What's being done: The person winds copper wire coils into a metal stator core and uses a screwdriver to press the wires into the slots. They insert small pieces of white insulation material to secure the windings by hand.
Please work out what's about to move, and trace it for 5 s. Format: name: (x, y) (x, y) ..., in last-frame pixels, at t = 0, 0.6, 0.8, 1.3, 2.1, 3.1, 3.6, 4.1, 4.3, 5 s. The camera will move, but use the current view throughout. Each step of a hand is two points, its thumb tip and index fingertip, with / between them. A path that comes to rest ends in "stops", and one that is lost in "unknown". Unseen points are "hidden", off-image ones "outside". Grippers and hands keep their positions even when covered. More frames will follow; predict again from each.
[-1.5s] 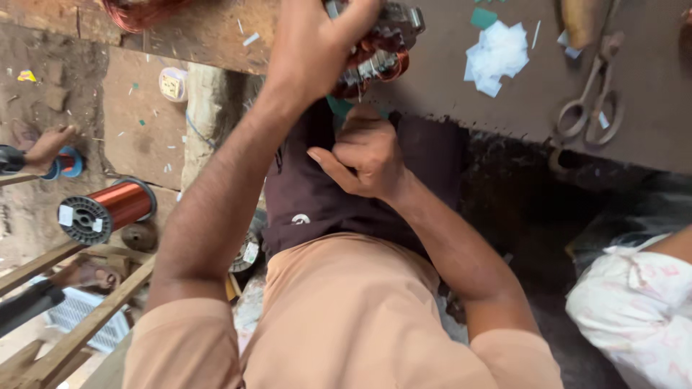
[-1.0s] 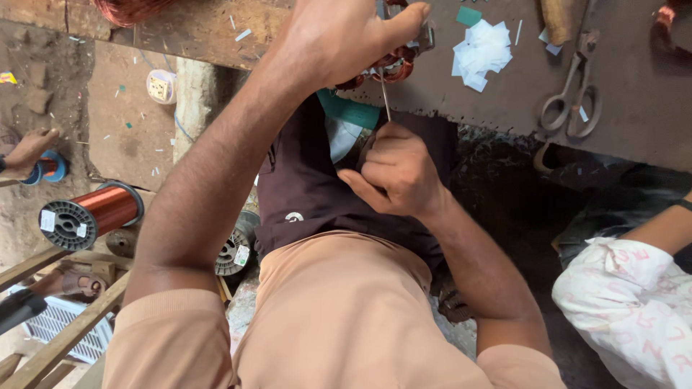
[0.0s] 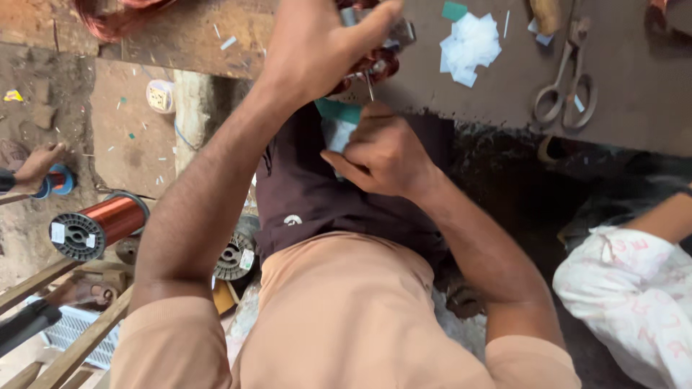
metal stator core with copper windings: (373, 38) (344, 71) (344, 71) (344, 71) (344, 71) (344, 71) (344, 71) (344, 71) (344, 71) (309, 69)
red-handled screwdriver: (371, 93) (457, 3) (471, 16) (471, 16) (471, 16) (471, 16) (471, 16) (471, 16) (471, 16) hidden
copper wire coil: hidden outside outside (236, 84) (361, 196) (372, 276) (377, 164) (359, 167) (406, 131) (411, 95)
left hand: (382, 13)/(356, 17) (297, 80)/(276, 16) unknown
right hand: (325, 155)/(364, 166) (431, 48)/(432, 48) (415, 62)/(418, 56) (427, 69)/(432, 59) (378, 200)/(374, 186) (451, 200)/(433, 219) (460, 165)/(451, 153) (358, 193)/(364, 181) (416, 180)/(424, 177) (360, 83)/(368, 79)

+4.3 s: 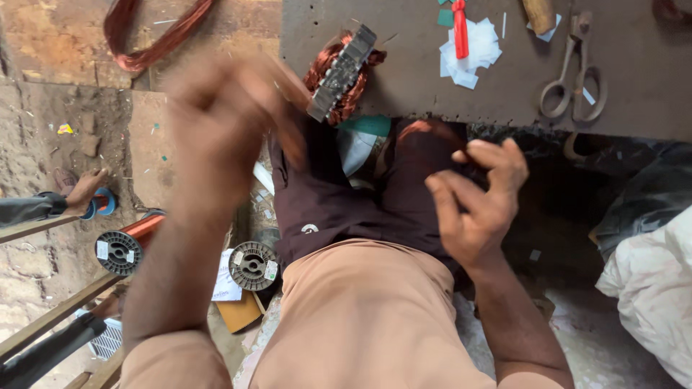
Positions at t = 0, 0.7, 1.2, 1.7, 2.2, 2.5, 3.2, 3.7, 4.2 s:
metal stator core with copper windings: (342, 73) (324, 83) (312, 88) (312, 89) (306, 77) (322, 80) (346, 81) stops
copper wire coil: (416, 132) (424, 98) (404, 92) (401, 93) (385, 82) (401, 98) (408, 97) stops
small white insulation piece: hidden hidden hidden hidden hidden hidden (388, 177) (390, 129) hidden
left hand: (268, 92)/(283, 93) (302, 62)/(300, 71) (295, 64)/(294, 67) (290, 56)/(285, 60) (290, 58)/(294, 51) (334, 52)/(325, 36) (379, 180)/(383, 165) (285, 132)/(294, 142) (319, 53)/(313, 54)
right hand: (431, 181)/(439, 178) (370, 90)/(378, 85) (368, 91)/(370, 84) (375, 89)/(375, 89) (379, 95)/(376, 80) (465, 111)/(476, 84) (389, 185)/(399, 169) (395, 140)/(404, 135) (376, 91)/(380, 91)

